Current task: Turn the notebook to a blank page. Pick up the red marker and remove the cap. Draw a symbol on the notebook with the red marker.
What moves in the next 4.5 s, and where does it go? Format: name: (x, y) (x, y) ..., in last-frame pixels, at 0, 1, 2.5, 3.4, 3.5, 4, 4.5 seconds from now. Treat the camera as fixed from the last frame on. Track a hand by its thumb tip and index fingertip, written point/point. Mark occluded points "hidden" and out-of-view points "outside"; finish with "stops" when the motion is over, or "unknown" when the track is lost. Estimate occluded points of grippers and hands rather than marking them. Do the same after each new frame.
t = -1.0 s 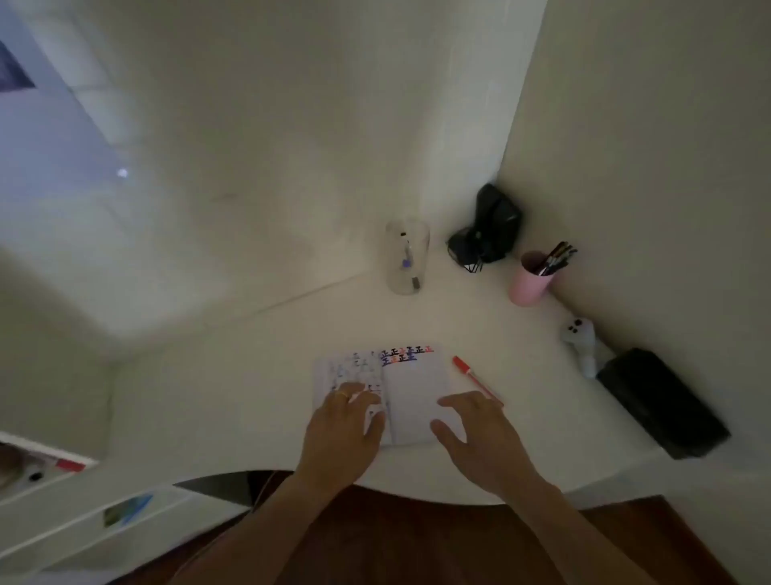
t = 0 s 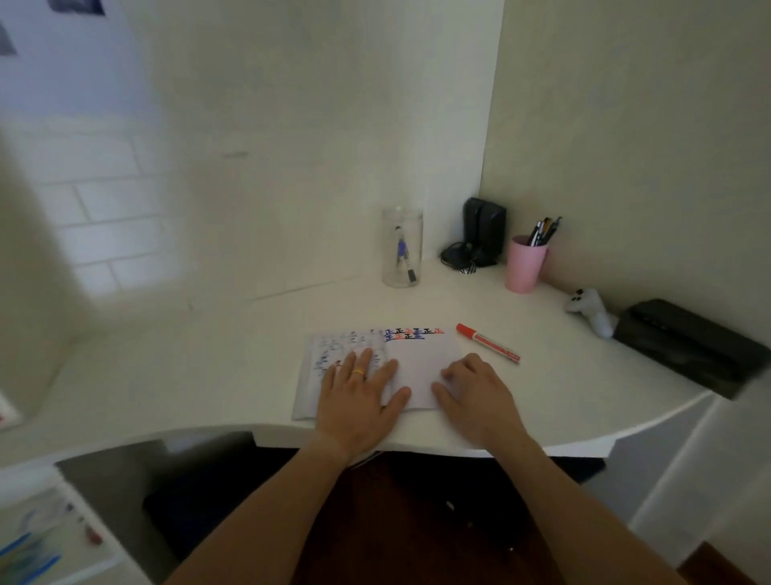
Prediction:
red marker: (489, 344) (427, 316) (467, 279) (462, 315) stops
red marker cap: (465, 329) (406, 303) hidden (393, 319) stops
left hand: (406, 389)/(391, 358) (396, 322)/(385, 308) (395, 297)/(401, 323) (408, 347)/(403, 319) stops
right hand: (435, 385)/(444, 377) (431, 319)/(430, 310) (459, 269)/(447, 278) (437, 319)/(436, 316) (435, 321)/(434, 321) stops

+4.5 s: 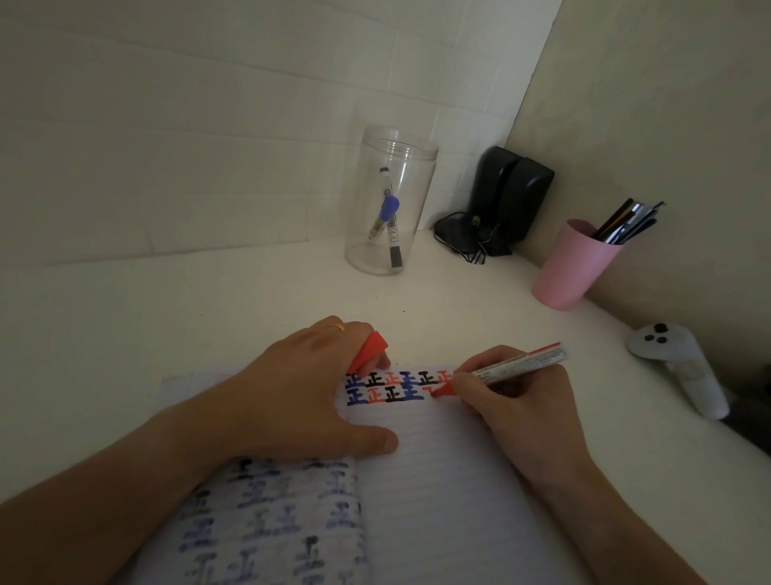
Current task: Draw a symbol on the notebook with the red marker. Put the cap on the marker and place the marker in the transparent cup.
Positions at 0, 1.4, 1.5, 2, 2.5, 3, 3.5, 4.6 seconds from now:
red marker: (502, 370) (514, 321) (500, 305) (473, 327) (455, 336) (453, 333) (413, 396) (446, 52)
red marker cap: (369, 351) (366, 354) (358, 333) (357, 310) (366, 315) (380, 325) (385, 355) (485, 26)
left hand: (404, 443)/(392, 367) (400, 420)/(384, 368) (381, 361)/(371, 350) (355, 318)/(363, 307) (365, 324)/(379, 307) (366, 303)/(350, 355) (377, 308)/(363, 363) (319, 294)/(316, 295)
right hand: (451, 377)/(456, 381) (456, 320)/(464, 313) (454, 303)/(458, 294) (449, 324)/(442, 312) (435, 334)/(436, 328) (450, 334)/(427, 321) (408, 404)/(406, 387) (467, 69)/(511, 23)

